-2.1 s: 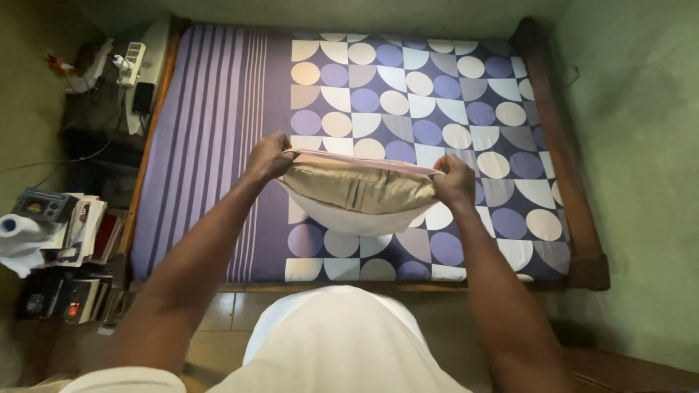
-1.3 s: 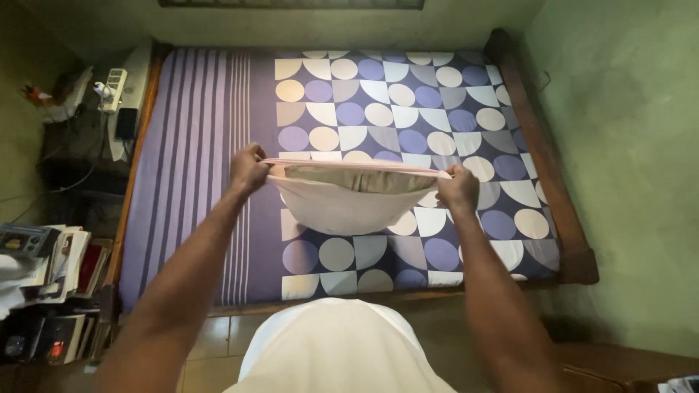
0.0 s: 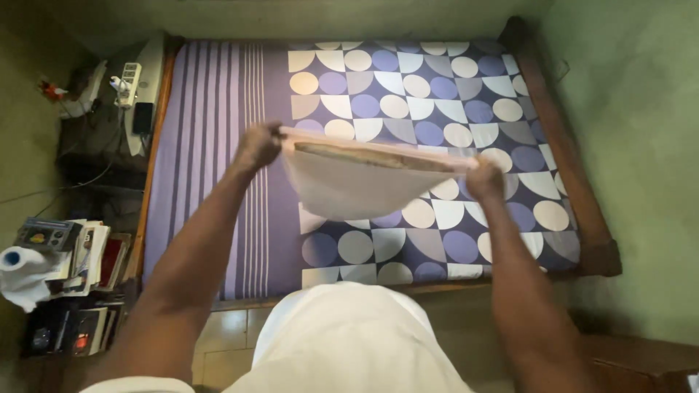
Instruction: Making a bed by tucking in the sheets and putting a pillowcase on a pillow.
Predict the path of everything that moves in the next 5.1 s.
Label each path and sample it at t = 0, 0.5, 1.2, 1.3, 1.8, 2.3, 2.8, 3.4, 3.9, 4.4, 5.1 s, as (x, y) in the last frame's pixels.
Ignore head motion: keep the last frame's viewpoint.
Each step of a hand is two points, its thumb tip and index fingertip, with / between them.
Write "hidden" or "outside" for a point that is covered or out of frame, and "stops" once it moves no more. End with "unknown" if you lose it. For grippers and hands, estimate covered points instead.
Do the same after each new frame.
pillow in a pale pink pillowcase: (366, 177) (367, 180) (347, 205) (347, 206) (351, 209) (358, 200) (367, 200) (360, 206) (353, 204) (367, 198) (367, 204)
left hand: (278, 136)/(282, 127) (278, 129)/(279, 136) (273, 156)/(270, 163) (275, 161)/(270, 164) (279, 186)/(276, 177) (291, 193)/(290, 174) (286, 180)/(282, 179) (272, 180)/(272, 182) (277, 182)/(275, 190) (285, 194)/(281, 198) (301, 210)/(295, 212)
right hand: (475, 160)/(470, 157) (479, 149)/(473, 145) (446, 181)/(438, 178) (442, 184)/(436, 179) (440, 206)/(434, 205) (432, 203)/(417, 189) (438, 171)/(444, 176) (443, 183)/(450, 185) (412, 207)/(411, 176) (317, 223)/(310, 193) (318, 197)/(319, 193)

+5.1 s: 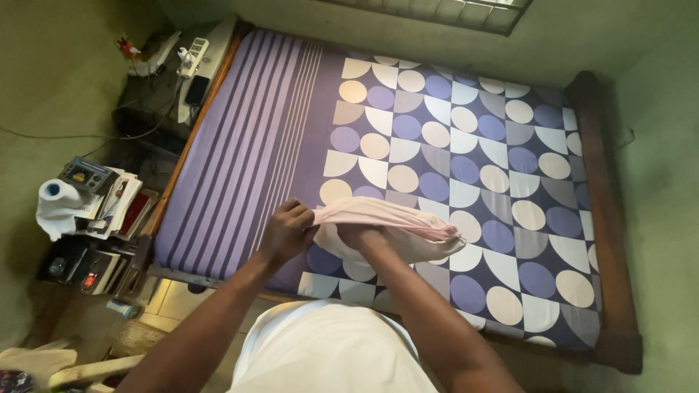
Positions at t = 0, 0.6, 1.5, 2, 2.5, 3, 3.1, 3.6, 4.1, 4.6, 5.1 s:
pillow in a pale pink pillowcase: (382, 230) (376, 228) (382, 224) (372, 212) (383, 215) (375, 223) (372, 223) (371, 224) (376, 222) (368, 222) (369, 225)
left hand: (317, 223)/(311, 223) (310, 223)/(304, 222) (397, 249)/(404, 222) (396, 230)/(404, 205) (418, 230)/(424, 217) (404, 215)/(395, 206) (393, 205)/(388, 204) (386, 209)/(383, 208) (387, 214)/(377, 189) (323, 178)/(327, 173) (319, 190)/(322, 184)
right hand: (336, 212)/(338, 208) (417, 222)/(418, 212) (446, 226)/(451, 211) (422, 221)/(424, 223) (428, 253)/(424, 248) (416, 267)/(412, 260) (417, 268)/(420, 266) (419, 245)/(429, 229) (401, 241)/(416, 214) (408, 245)/(415, 220) (418, 243)/(430, 217)

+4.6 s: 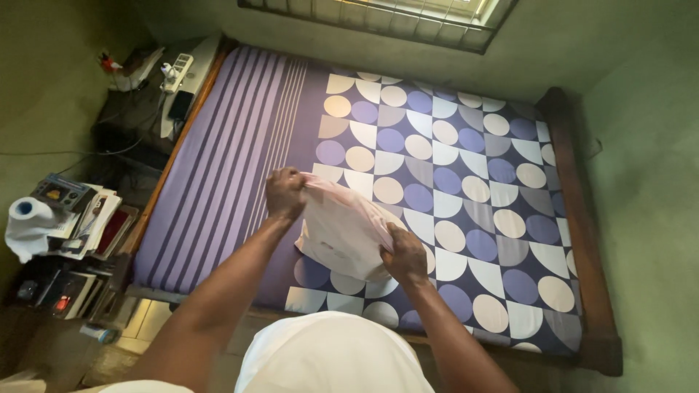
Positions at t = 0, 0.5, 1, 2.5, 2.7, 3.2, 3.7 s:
pillow in a pale pink pillowcase: (344, 227) (344, 231) (355, 229) (359, 237) (362, 230) (356, 234) (354, 232)
left hand: (299, 186)/(303, 181) (296, 197)/(298, 191) (312, 210)/(316, 206) (302, 225)/(298, 223) (301, 226)/(300, 223) (297, 223)/(295, 222) (294, 220)/(290, 219)
right hand: (383, 249)/(389, 224) (394, 247)/(404, 222) (315, 235)/(317, 209) (322, 233)/(327, 220) (328, 227)/(338, 219) (418, 224)/(424, 220) (423, 232)/(420, 227)

